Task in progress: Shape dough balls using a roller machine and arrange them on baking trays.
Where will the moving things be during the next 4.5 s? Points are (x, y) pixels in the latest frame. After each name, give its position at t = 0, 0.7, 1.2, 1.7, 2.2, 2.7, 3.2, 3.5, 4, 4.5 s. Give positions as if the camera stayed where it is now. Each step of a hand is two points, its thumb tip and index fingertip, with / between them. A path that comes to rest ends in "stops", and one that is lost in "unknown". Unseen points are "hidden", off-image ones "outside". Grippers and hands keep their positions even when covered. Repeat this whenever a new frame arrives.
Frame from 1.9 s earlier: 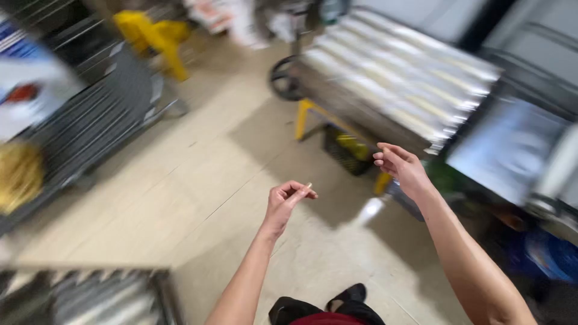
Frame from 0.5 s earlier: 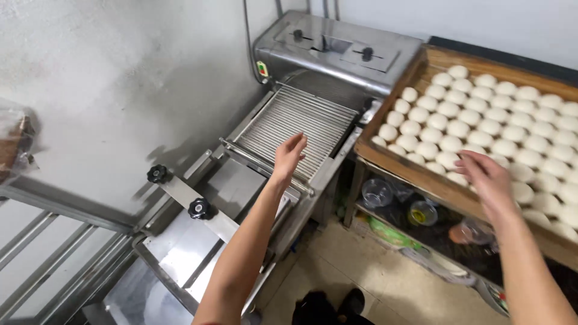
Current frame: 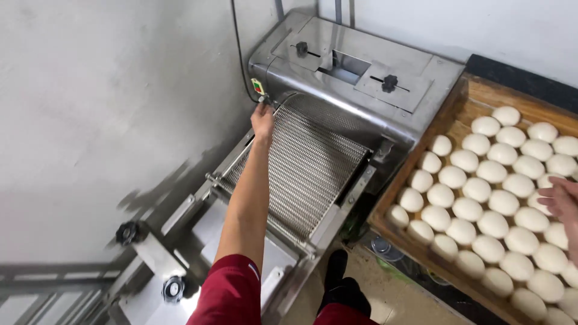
dough piece 1: hidden hidden hidden outside outside outside outside outside outside (333, 77)
dough piece 2: hidden hidden hidden outside outside outside outside outside outside (326, 109)
dough piece 3: hidden hidden hidden outside outside outside outside outside outside (331, 101)
left hand: (270, 107)/(265, 101) (263, 92)/(256, 86) (286, 71)/(267, 67) outside outside outside outside outside (559, 125)/(554, 123) (319, 105)/(333, 106)

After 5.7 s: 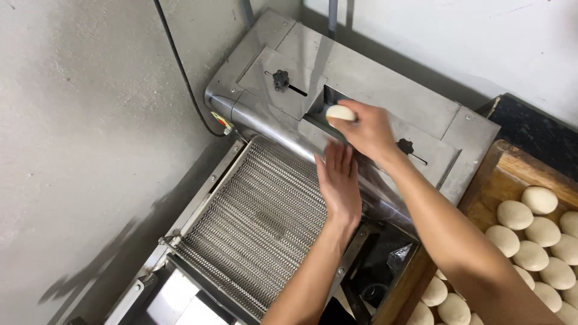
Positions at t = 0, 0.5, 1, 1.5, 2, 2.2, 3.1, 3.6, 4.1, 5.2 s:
dough piece 4: outside outside outside outside outside outside (403, 156) hidden hidden hidden
dough piece 5: outside outside outside outside outside outside (392, 192) (332, 146) (338, 131) (338, 131)
dough piece 6: outside outside outside outside hidden hidden (384, 234) (335, 179) (336, 158) hidden
left hand: (315, 158)/(331, 140) (544, 240)/(529, 205) outside outside outside outside (388, 198)/(394, 185) (317, 147)/(335, 147) (303, 145)/(327, 132) outside
right hand: (332, 125)/(339, 107) outside outside outside outside outside (407, 174)/(414, 151) (339, 136)/(338, 117) (339, 131)/(337, 118) outside

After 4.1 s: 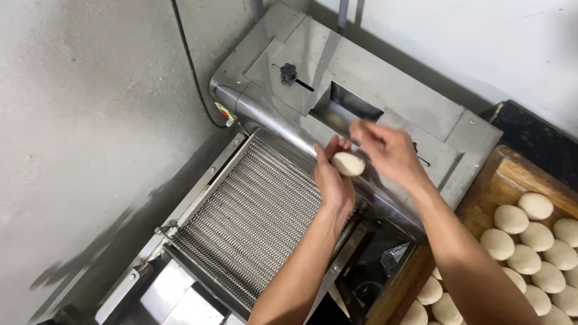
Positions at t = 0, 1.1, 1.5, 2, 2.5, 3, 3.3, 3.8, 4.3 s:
dough piece 6: (348, 163) hidden hidden hidden hidden hidden hidden hidden outside
left hand: (316, 148)/(340, 137) outside outside outside outside outside outside outside outside
right hand: (355, 137)/(353, 124) outside outside outside outside outside outside outside outside

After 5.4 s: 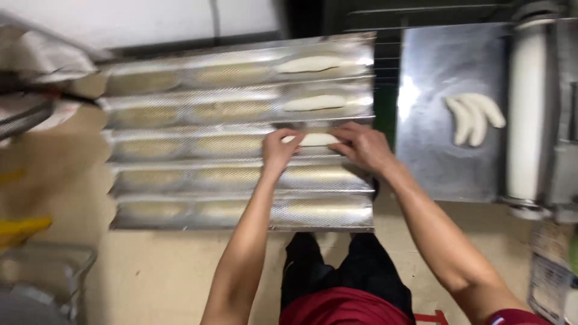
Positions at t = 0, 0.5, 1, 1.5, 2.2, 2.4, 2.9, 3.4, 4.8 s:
dough piece 3: (461, 120) (461, 120) (461, 120) (461, 120) (430, 140) (370, 188) (325, 206) stops
dough piece 4: (477, 121) (482, 118) (422, 153) (327, 174) (322, 173) stops
dough piece 5: (490, 107) (490, 107) (490, 107) (490, 107) (490, 107) (490, 107) (490, 107) (472, 100) (215, 75)
left hand: (304, 135)/(300, 135) (369, 134)/(364, 132) (396, 141)/(396, 144) (313, 169)/(301, 168) (404, 160)/(390, 147) (353, 185)/(355, 178) (310, 208)/(297, 201) (389, 142)/(383, 138) (226, 76)/(214, 69)
right hand: (336, 146)/(335, 132) (473, 124)/(486, 130) (427, 160)/(422, 142) (381, 161)/(382, 155) (447, 155)/(439, 143) (386, 207)/(378, 185) (384, 196)/(380, 186) (481, 110)/(486, 99) (354, 87)/(355, 71)

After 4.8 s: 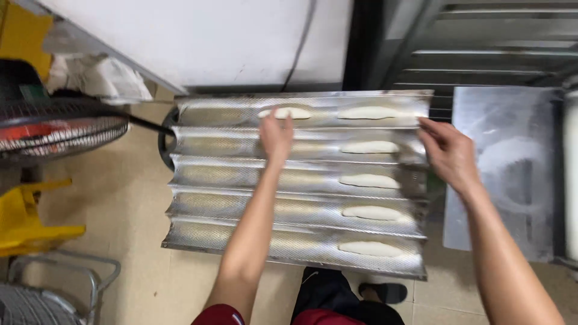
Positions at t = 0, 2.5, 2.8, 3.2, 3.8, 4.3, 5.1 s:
left hand: (296, 115)/(284, 109) outside outside outside outside outside outside

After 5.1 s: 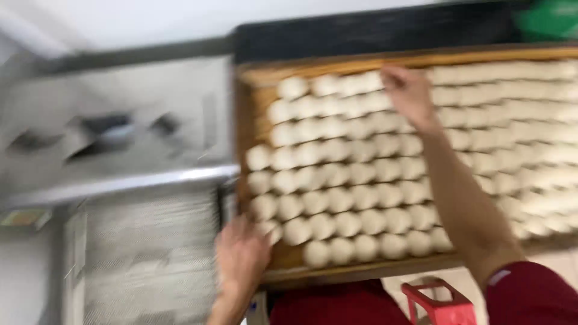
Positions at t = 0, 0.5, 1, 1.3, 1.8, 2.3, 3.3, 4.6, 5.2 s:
dough piece 10: hidden (572, 62) (573, 58) (540, 55) (184, 122) (79, 154) hidden hidden hidden
dough piece 11: (270, 232) (265, 240) (260, 246) (286, 236) (186, 258) (129, 208) (84, 145) hidden hidden
dough piece 12: (297, 231) (297, 231) (297, 231) (299, 225) (183, 230) (104, 190) hidden hidden hidden
right hand: (385, 77)/(385, 70) outside (555, 65)/outside (555, 53)/(542, 51) (188, 124)/(179, 103) (86, 142)/(90, 133) (78, 150)/(76, 133) outside outside

